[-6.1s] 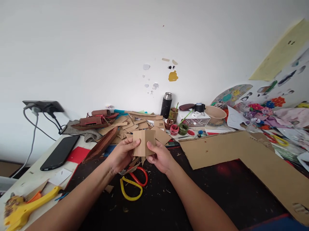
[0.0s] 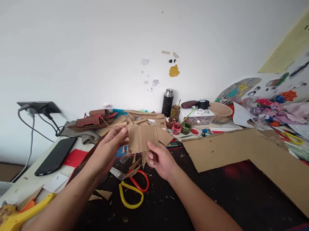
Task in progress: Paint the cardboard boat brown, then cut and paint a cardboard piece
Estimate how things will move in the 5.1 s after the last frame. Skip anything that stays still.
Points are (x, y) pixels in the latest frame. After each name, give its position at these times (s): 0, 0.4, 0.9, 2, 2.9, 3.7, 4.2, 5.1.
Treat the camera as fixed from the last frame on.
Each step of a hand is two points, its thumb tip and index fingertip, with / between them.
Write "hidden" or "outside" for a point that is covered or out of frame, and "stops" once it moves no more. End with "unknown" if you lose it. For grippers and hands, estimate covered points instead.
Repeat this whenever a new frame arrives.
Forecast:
small creased cardboard piece: (143, 138) (140, 138) (141, 139) (147, 145) (145, 145) (144, 144) (141, 145) (142, 141)
left hand: (129, 126)/(129, 127) (135, 134)/(129, 140) (134, 136)/(128, 144) (140, 143)/(136, 148) (141, 142)/(137, 149) (139, 142)/(134, 146) (135, 138)/(127, 146) (135, 140)/(131, 146)
right hand: (148, 141)/(151, 149) (150, 139)/(149, 149) (154, 137)/(149, 147) (156, 136)/(151, 142) (156, 138)/(154, 145) stops

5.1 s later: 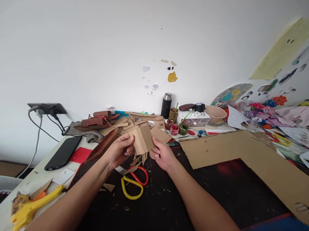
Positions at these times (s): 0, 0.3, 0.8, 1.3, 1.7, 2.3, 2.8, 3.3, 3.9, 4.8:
small creased cardboard piece: (142, 139) (141, 146) (143, 155) (143, 151) (111, 132) (111, 136) (98, 131) (101, 138) stops
brown cardboard boat hull: (103, 145) (103, 145) (103, 145) (103, 145) (104, 143) (105, 141) (106, 140) (107, 141) (109, 140) (109, 137)
left hand: (137, 137)/(132, 143) (136, 140)/(137, 128) (136, 166)/(148, 140) (142, 160)/(147, 141) (115, 137)/(109, 128) (113, 140)/(106, 132) (101, 133)/(94, 129) (104, 139)/(96, 136) (107, 140)/(99, 140) (106, 139)/(97, 139)
right hand: (152, 136)/(155, 145) (151, 136)/(151, 144) (147, 140)/(150, 147) (151, 134)/(148, 146) (151, 136)/(147, 147) (142, 142)/(141, 154) (139, 145)/(139, 158) (135, 149)/(137, 162) (131, 162)/(136, 170) (128, 169)/(131, 172)

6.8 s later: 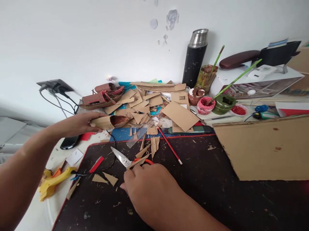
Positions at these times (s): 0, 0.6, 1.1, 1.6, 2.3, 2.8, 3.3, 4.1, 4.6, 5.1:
small creased cardboard piece: (102, 123) (103, 124) (103, 124) (105, 124) (105, 123) (93, 120) (137, 136) stops
brown cardboard boat hull: (117, 121) (118, 121) (117, 123) (118, 122) (119, 121) (104, 127) (88, 133) stops
left hand: (104, 130)/(108, 120) (105, 131)/(107, 119) (107, 132)/(109, 122) (105, 131)/(108, 123) (103, 132)/(107, 123) (99, 131)/(103, 110) (134, 142)/(139, 122) (125, 139)/(129, 139) (129, 140)/(127, 141) (132, 143)/(128, 143)
right hand: (125, 187)/(130, 183) (129, 183)/(132, 180) (129, 174)/(136, 174) (133, 165)/(140, 166) (135, 162)/(142, 164) (132, 161)/(135, 165) (140, 140)/(152, 149) (146, 135)/(153, 144) (144, 135)/(152, 141) (146, 135)/(156, 143)

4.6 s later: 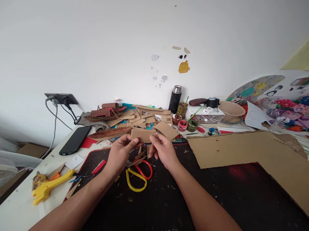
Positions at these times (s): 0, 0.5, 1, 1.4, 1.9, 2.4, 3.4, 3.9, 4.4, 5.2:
left hand: (140, 138)/(134, 141) (141, 140)/(135, 143) (142, 140)/(138, 143) (139, 137)/(137, 140) (140, 140)/(136, 144) (139, 137)/(138, 141) (143, 139)/(138, 144) (144, 140)/(140, 143) (146, 139)/(142, 141) (141, 137)/(139, 134)

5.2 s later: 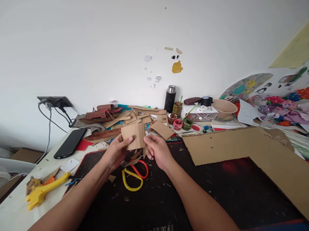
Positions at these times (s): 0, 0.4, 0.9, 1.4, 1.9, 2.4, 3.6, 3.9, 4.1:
small creased cardboard piece: (134, 136) (134, 139) (134, 139) (136, 140) (136, 138) (132, 138) (135, 130) (136, 131) (137, 132)
left hand: (136, 137)/(135, 134) (136, 139)/(135, 136) (136, 140)/(135, 137) (139, 142)/(137, 136) (131, 137)/(131, 126) (129, 133)/(127, 134) (135, 142)/(133, 143) stops
right hand: (144, 137)/(146, 143) (142, 139)/(144, 145) (142, 140)/(145, 145) (143, 140)/(146, 143) (140, 141)/(145, 146) (141, 138)/(142, 142) (138, 143)/(141, 142) stops

